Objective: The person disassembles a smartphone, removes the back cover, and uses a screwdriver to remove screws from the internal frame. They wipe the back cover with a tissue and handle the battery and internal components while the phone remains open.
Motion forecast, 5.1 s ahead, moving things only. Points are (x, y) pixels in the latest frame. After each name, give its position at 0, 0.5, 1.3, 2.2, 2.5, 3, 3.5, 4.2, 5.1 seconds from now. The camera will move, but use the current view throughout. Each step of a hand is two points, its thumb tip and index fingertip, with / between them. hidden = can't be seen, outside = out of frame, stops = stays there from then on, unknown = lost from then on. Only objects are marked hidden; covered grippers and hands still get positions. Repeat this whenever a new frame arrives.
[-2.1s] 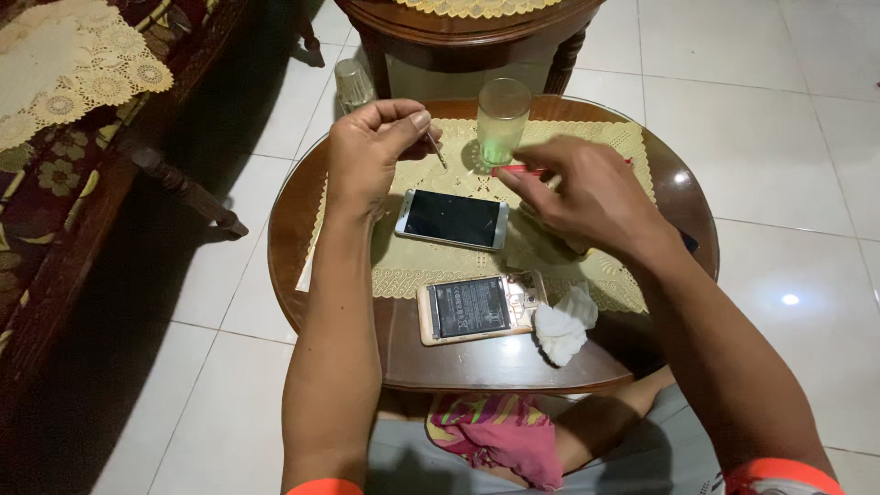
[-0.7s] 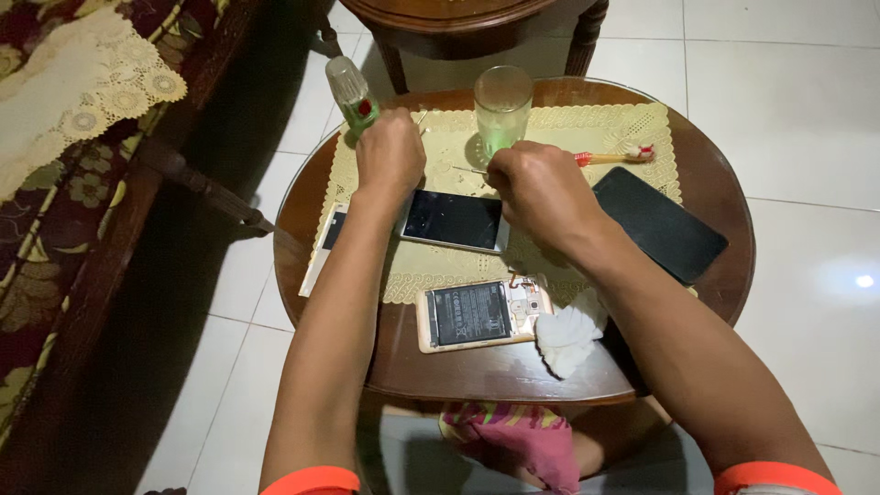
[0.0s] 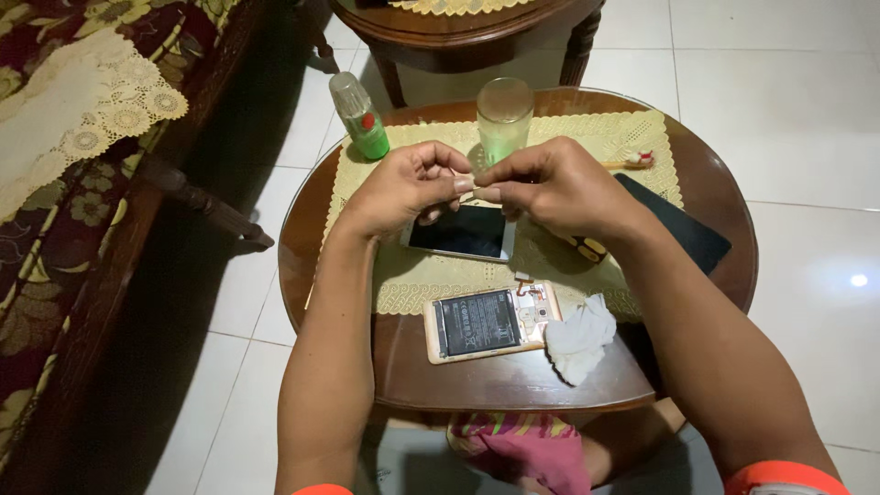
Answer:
green screwdriver bit holder: (370, 140) (370, 140) (370, 140) (370, 140) (370, 140) (364, 131) (379, 121) (490, 168) (504, 184)
clear plastic bit holder cap: (352, 100) (352, 100) (352, 100) (352, 100) (352, 100) (355, 98) (353, 75) (516, 115) (529, 131)
thin metal screwdriver bits: (465, 176) (477, 150) (469, 135) (466, 137) (477, 148) (484, 138) (547, 72) hidden hidden
left hand: (466, 180)/(467, 174) (472, 164)/(484, 135) (474, 144)/(483, 146) (478, 139)/(469, 162) (454, 139)/(458, 136) (398, 148)/(321, 122) (399, 130)/(376, 117) (512, 185)/(484, 130) (546, 199)/(519, 164)
right hand: (486, 195)/(478, 185) (509, 143)/(496, 149) (498, 146)/(488, 174) (492, 151)/(473, 171) (474, 172)/(466, 181) (484, 157)/(475, 123) (539, 109)/(526, 99) (503, 135)/(529, 110) (526, 129)/(541, 99)

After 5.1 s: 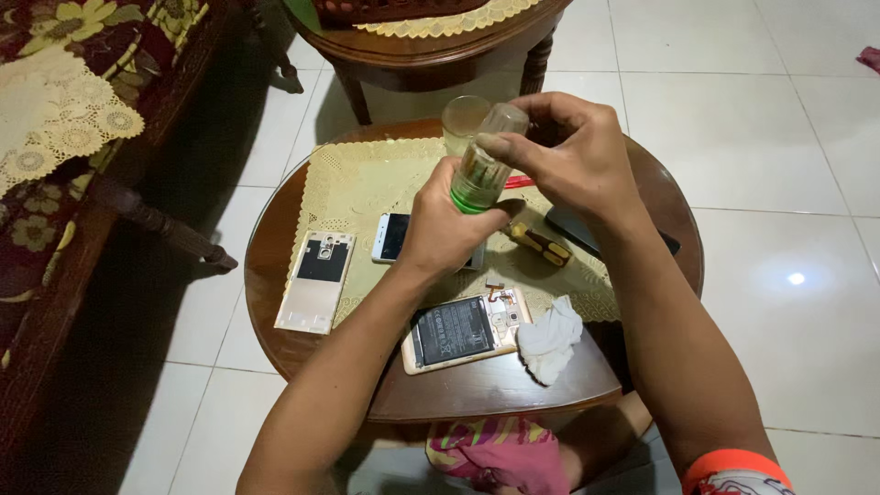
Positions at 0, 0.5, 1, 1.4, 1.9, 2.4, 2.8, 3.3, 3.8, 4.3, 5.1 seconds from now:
green screwdriver bit holder: (472, 197) (474, 198) (455, 185) (460, 189) (466, 197) (475, 208) (480, 218) stops
clear plastic bit holder cap: (494, 144) (530, 129) (560, 266) (562, 280) stops
thin metal screwdriver bits: hidden (551, 58) (581, 207) (582, 224) (597, 206) (498, 152) (491, 177) (496, 186) (512, 151) (495, 163) (496, 141)
left hand: (513, 209)/(485, 176) (509, 235)/(504, 186) (491, 211)/(479, 173) (494, 218)/(484, 174) (498, 229)/(491, 182) (482, 239)/(494, 184) (485, 251)/(506, 201) (484, 254)/(509, 202) (490, 253)/(510, 205) (496, 262)/(516, 210) (492, 259)/(508, 217)
right hand: (490, 143)/(504, 114) (553, 115)/(545, 80) (568, 268)/(575, 227) (564, 289)/(574, 249) (598, 234)/(581, 215) (513, 194)/(494, 178) (514, 221)/(486, 200) (518, 226)/(498, 214) (529, 164)/(519, 168) (510, 180)/(508, 177) (513, 170)/(497, 154)

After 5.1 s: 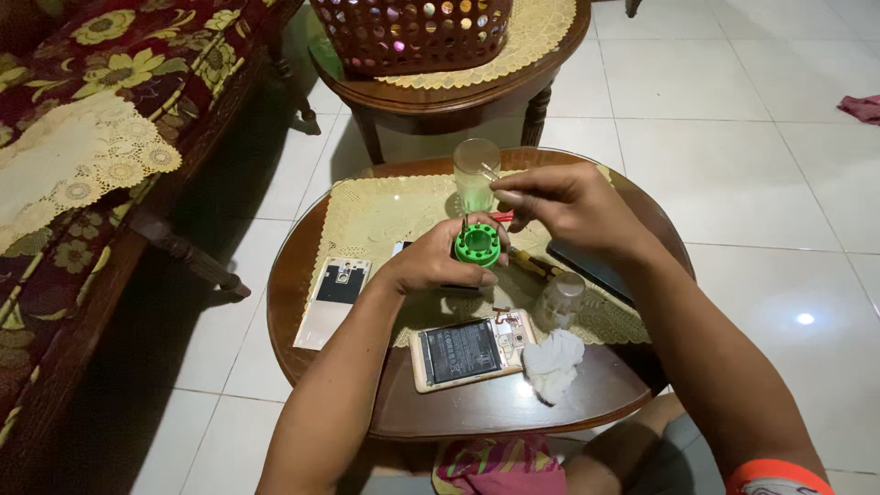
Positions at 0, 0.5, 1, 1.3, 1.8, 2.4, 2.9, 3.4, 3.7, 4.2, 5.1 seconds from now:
green screwdriver bit holder: (477, 245) (473, 243) (472, 240) (475, 244) (479, 247) (478, 247) (475, 243) (473, 240) (467, 227) stops
thin metal screwdriver bits: (491, 176) (517, 178) (510, 191) (499, 203) (487, 213) (483, 220) (490, 206) (482, 222) hidden hidden hidden
left hand: (490, 284)/(503, 244) (485, 280)/(498, 236) (485, 275)/(498, 235) (487, 280)/(503, 240) (490, 281)/(506, 235) (490, 282)/(504, 239) (486, 277)/(499, 240) (487, 274)/(498, 233) (485, 258)/(491, 221) stops
right hand: (507, 202)/(492, 188) (516, 196)/(506, 190) (510, 190)/(512, 189) (506, 193)/(506, 196) (502, 202)/(497, 206) (491, 212)/(487, 211) (501, 194)/(495, 184) (493, 219)/(482, 213) (509, 196)/(504, 197) (483, 229)/(481, 219) (488, 223)/(495, 221)

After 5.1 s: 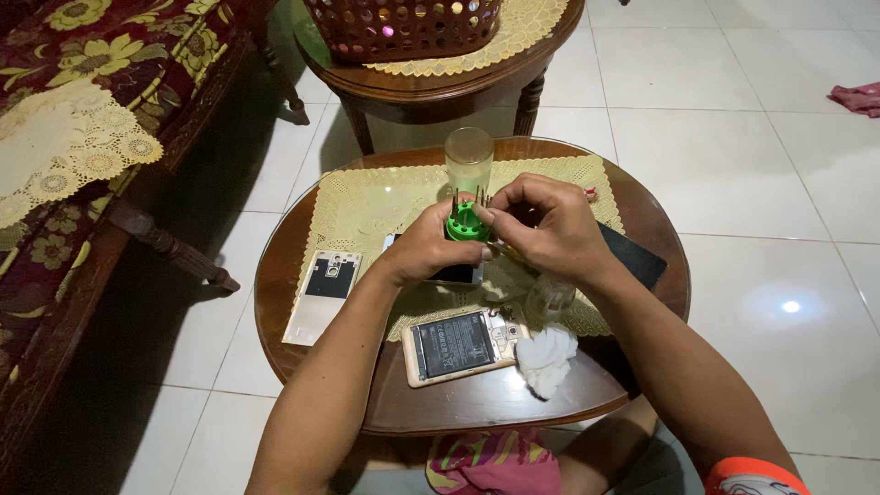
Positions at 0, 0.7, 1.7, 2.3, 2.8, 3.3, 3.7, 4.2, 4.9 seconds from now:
green screwdriver bit holder: (467, 223) (461, 217) (457, 218) (458, 220) (459, 218) (442, 208) (425, 198) (423, 198) (429, 200)
single metal screwdriver bit: hidden hidden hidden (512, 197) (512, 202) (519, 193) (534, 198) (519, 301) (484, 316)
left hand: (486, 252)/(491, 218) (486, 246)/(485, 212) (481, 240)/(479, 212) (480, 243)/(480, 212) (483, 244)/(481, 213) (467, 231)/(462, 208) (454, 218)/(446, 186) (451, 216)/(441, 186) (460, 220)/(451, 187)
right hand: (485, 217)/(492, 215) (593, 204)/(594, 203) (521, 190)/(498, 201) (519, 209)/(509, 193) (521, 213)/(513, 196) (531, 199)/(533, 191) (539, 213)/(529, 190) (520, 310)/(527, 276) (492, 319)/(489, 301)

